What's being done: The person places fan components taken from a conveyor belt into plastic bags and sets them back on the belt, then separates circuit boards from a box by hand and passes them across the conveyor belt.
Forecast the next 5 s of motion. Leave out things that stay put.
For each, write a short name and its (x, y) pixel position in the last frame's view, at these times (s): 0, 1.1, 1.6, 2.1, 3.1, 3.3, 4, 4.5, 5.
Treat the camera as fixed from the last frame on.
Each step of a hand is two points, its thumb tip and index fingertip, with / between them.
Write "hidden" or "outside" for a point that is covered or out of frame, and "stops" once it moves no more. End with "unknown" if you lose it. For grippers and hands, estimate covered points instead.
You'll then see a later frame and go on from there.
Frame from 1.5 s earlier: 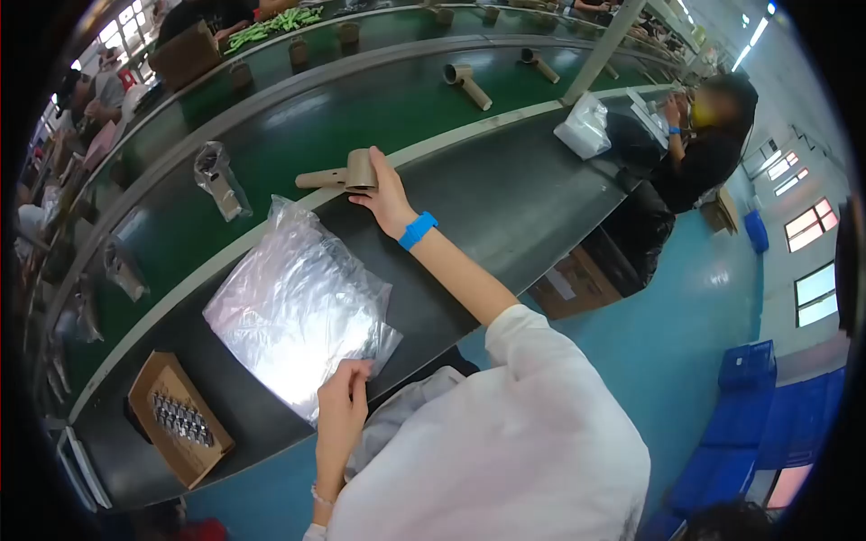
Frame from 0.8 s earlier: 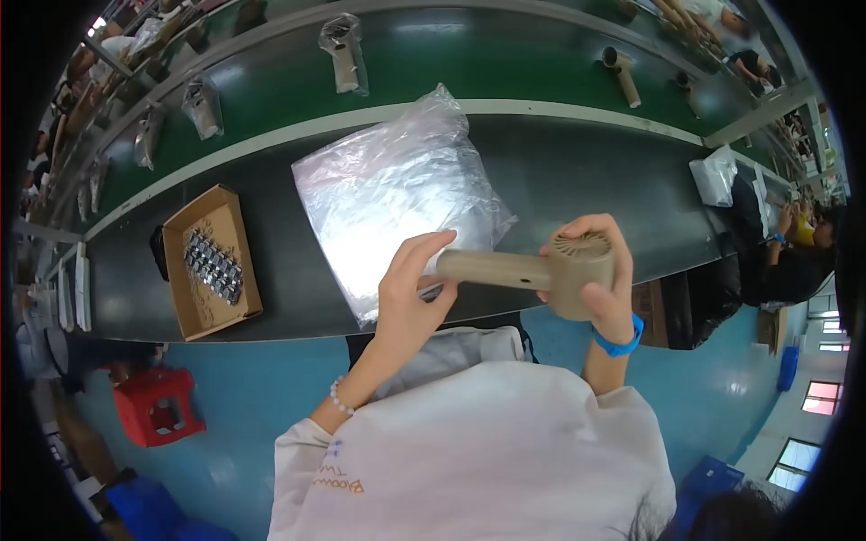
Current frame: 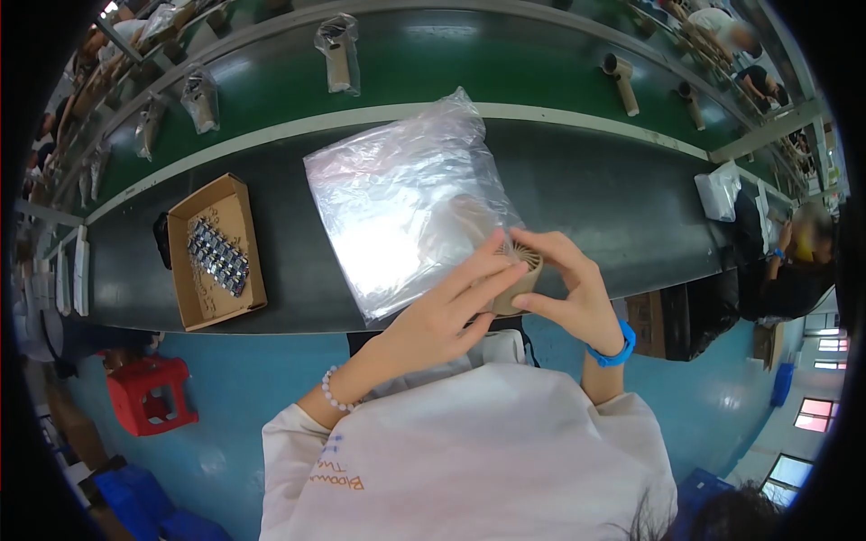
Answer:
beige handheld fan: (498, 260) (530, 17) (476, 66) stops
beige handheld fan: (621, 83) (621, 83) (593, 73) (617, 74) (594, 159) (583, 176) (484, 224) (473, 219) (466, 205)
clear plastic bag: (476, 237) (526, 17) (476, 69) stops
left hand: (486, 314)/(524, 271) (465, 304)/(486, 274) (456, 293)/(466, 257) (451, 293)/(464, 271) (466, 285)/(452, 253) (460, 273)/(449, 237) (449, 271)/(444, 254) (452, 286)/(459, 274) (440, 307)/(452, 291)
right hand: (517, 301)/(518, 235) (526, 22)/(520, 23) (578, 65)/(573, 44) (609, 55)/(630, 54) (617, 167)/(618, 154) (619, 188)/(611, 168) (536, 210)/(492, 212) (510, 213)/(491, 199) (499, 198)/(486, 185)

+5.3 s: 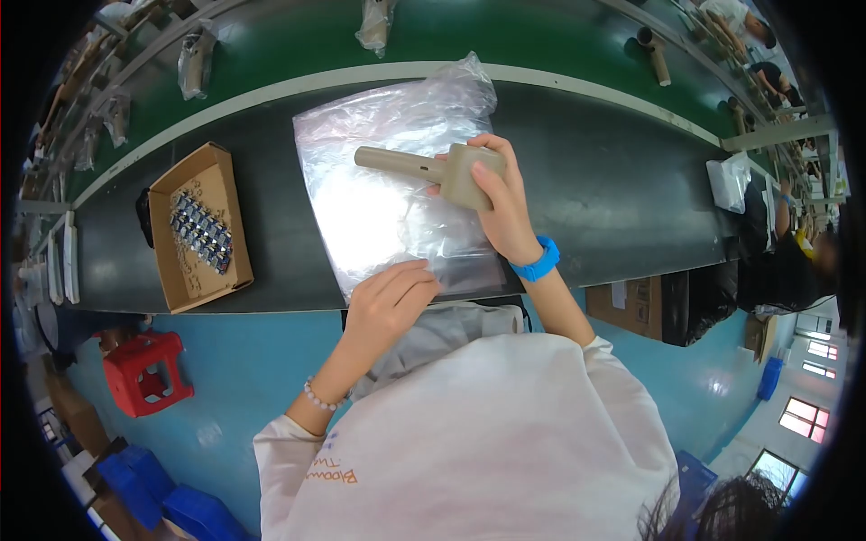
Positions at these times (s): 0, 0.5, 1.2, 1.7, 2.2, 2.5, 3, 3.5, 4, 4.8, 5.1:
beige handheld fan: (440, 172) (449, 197) (517, 232) (454, 255) (512, 317) (527, 287) (548, 268) (529, 276) (522, 242) (493, 152) (487, 126)
clear plastic bag: (447, 261) (450, 254) (440, 249) (371, 165) (477, 213) (473, 220) (502, 204) (454, 247) (478, 176) (477, 132) (474, 110)
left hand: (431, 291)/(432, 284) (440, 284)/(438, 280) (421, 226)/(423, 212) (302, 193)/(303, 169) (440, 225)/(451, 193) (425, 234)/(441, 200) (428, 216)/(452, 180) (399, 224)/(409, 213) (464, 233)/(493, 184) (467, 225)/(513, 188) (471, 193)/(520, 155)
right hand: (478, 163)/(469, 142) (491, 182)/(477, 164) (596, 225)/(545, 193) (503, 252)/(472, 215) (585, 362)/(565, 280) (599, 333)/(578, 247) (557, 333)/(603, 253) (550, 326)/(575, 249) (546, 262)/(567, 206) (506, 230)/(505, 147) (490, 176)/(506, 97)

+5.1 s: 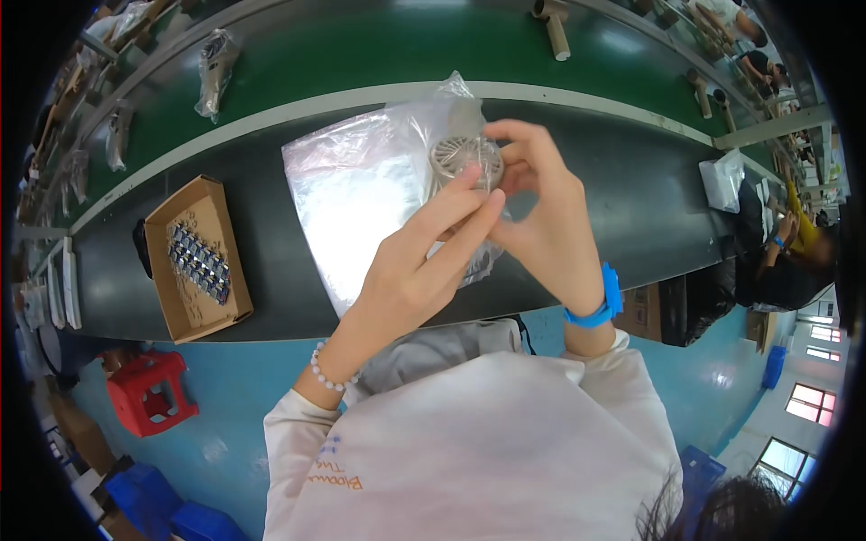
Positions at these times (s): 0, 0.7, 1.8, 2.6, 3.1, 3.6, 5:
beige handheld fan: (463, 165) (428, 23) (266, 31) stops
beige handheld fan: (553, 24) (553, 24) (523, 41) (582, 250) (537, 327) (474, 319) (488, 310)
clear plastic bag: (449, 149) (412, 23) (264, 35) stops
clear plastic bag: hidden hidden hidden (427, 266) (438, 274) (422, 275) (453, 287)
left hand: (451, 232)/(497, 196) (452, 291)/(469, 269) (435, 293)/(440, 282) (425, 290)/(439, 271) (429, 287)/(446, 259) (444, 318)/(469, 283) (469, 363)/(487, 304)
right hand: (469, 215)/(483, 131) outside outside (658, 269)/(596, 208) (612, 353)/(546, 284) (488, 363)/(496, 278) (486, 356)/(513, 281)

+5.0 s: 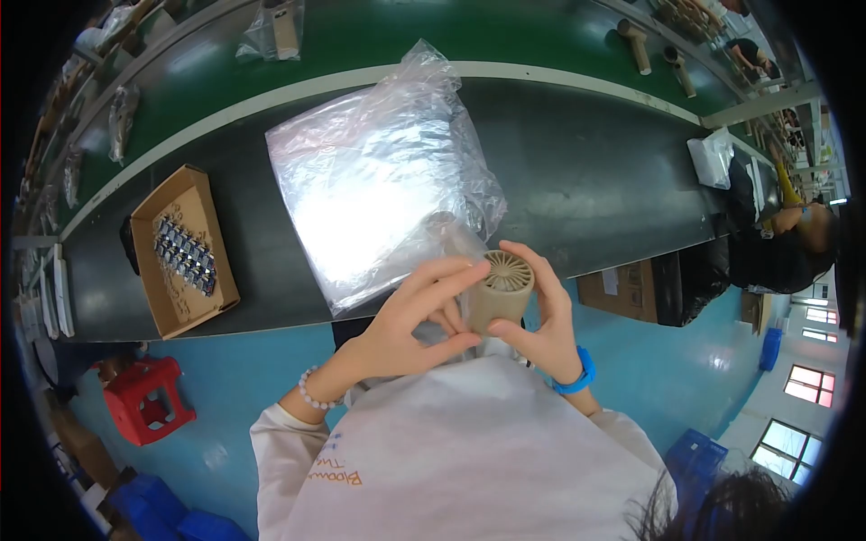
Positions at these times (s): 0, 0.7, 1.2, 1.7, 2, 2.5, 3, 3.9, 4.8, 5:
beige handheld fan: (484, 276) (469, 295) (506, 64) (335, 27) stops
beige handheld fan: (635, 43) (635, 43) (635, 43) (635, 43) (635, 43) outside outside (582, 185) (436, 218) (470, 300)
stack of clear plastic bags: (380, 183) (380, 183) (380, 183) (380, 183) (370, 183) (380, 185) (372, 202) (376, 210) (348, 214) (358, 206)
clear plastic bag: (447, 257) (446, 274) (494, 68) (328, 32) stops
left hand: (467, 334)/(484, 266) (457, 330)/(489, 267) (467, 293)/(482, 287) (446, 265)/(461, 233) (417, 265)/(401, 220) (459, 262)/(463, 218) (380, 227)/(317, 205) (385, 236)/(329, 207) (401, 296)/(397, 272) (398, 284)/(401, 264)
right hand: (485, 325)/(508, 245) (454, 355)/(486, 226) (543, 1)/(529, 8) outside (586, 24)/(585, 0) (584, 18)/outside (577, 22)/(591, 6) (629, 153)/(583, 128) (459, 89)/(411, 115) (535, 110)/(527, 89)

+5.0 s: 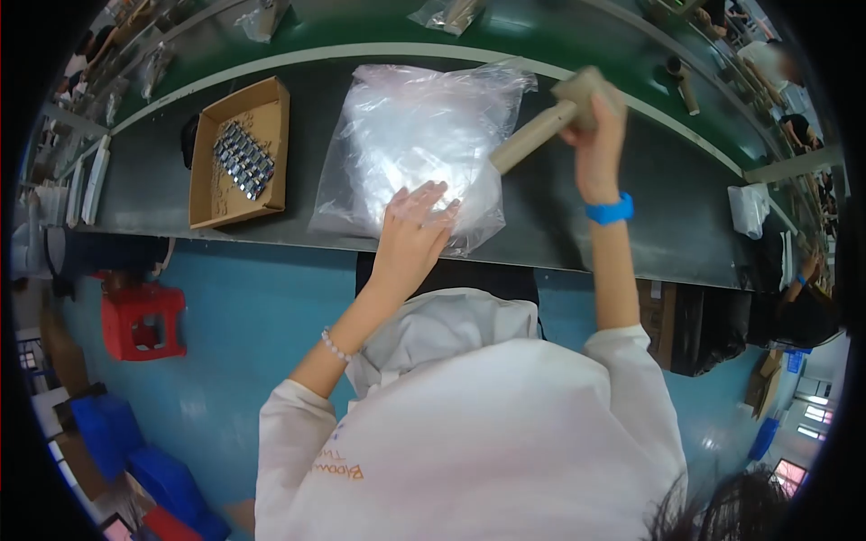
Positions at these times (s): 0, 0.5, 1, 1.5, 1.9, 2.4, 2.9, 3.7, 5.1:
beige handheld fan: (558, 116) (558, 185) (577, 219) (561, 243) (519, 328) (522, 310) (531, 275) (536, 195) (545, 5)
clear plastic bag: hidden hidden hidden hidden (407, 247) (432, 216) (464, 255) (527, 182) (544, 12)
left hand: (446, 228)/(455, 207) (418, 215)/(417, 208) (401, 215)/(405, 203) (385, 223)/(394, 206) (417, 238)/(427, 206) (449, 248)/(470, 196) (489, 302)/(529, 237) (487, 244)/(551, 208) (470, 246)/(477, 210)
right hand: (600, 93)/(594, 82) (585, 158)/(617, 120) (656, 156)/(629, 133) (652, 157)/(627, 129) (654, 278)/(614, 204) (601, 346)/(570, 247) (602, 265)/(556, 230) (475, 223)/(555, 194) outside

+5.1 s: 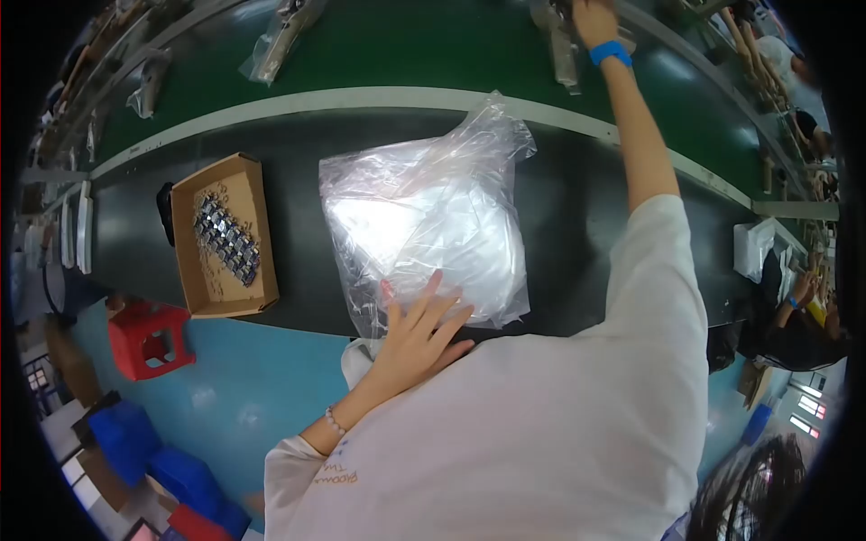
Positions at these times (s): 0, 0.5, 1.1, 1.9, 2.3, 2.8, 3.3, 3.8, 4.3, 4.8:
beige handheld fan: (562, 37) (409, 19) stops
beige handheld fan: hidden (618, 52) (640, 113) (558, 379) (533, 362) (500, 345) (493, 343) (469, 381) (546, 240) (557, 36)
clear plastic bag: (559, 43) (410, 23) stops
clear plastic bag: hidden hidden (420, 315) (439, 341) (430, 348) (441, 348) (467, 360) (443, 377) (565, 253) (546, 33)
left hand: (464, 343)/(471, 313) (422, 300)/(419, 272) (390, 317)/(392, 303) (428, 327)/(438, 325) (428, 349)/(444, 314) (470, 393)/(496, 346) (465, 422)/(500, 420) (461, 429)/(476, 417) (409, 396)/(397, 378) (365, 498)/(379, 515)
right hand: outside (597, 32)/(620, 19) (642, 109)/(661, 103) (621, 448)/(580, 358) (570, 435)/(554, 342) (530, 415)/(530, 330) (483, 430)/(502, 356) (465, 446)/(493, 335) (590, 253)/(581, 167) (581, 20)/(587, 24)

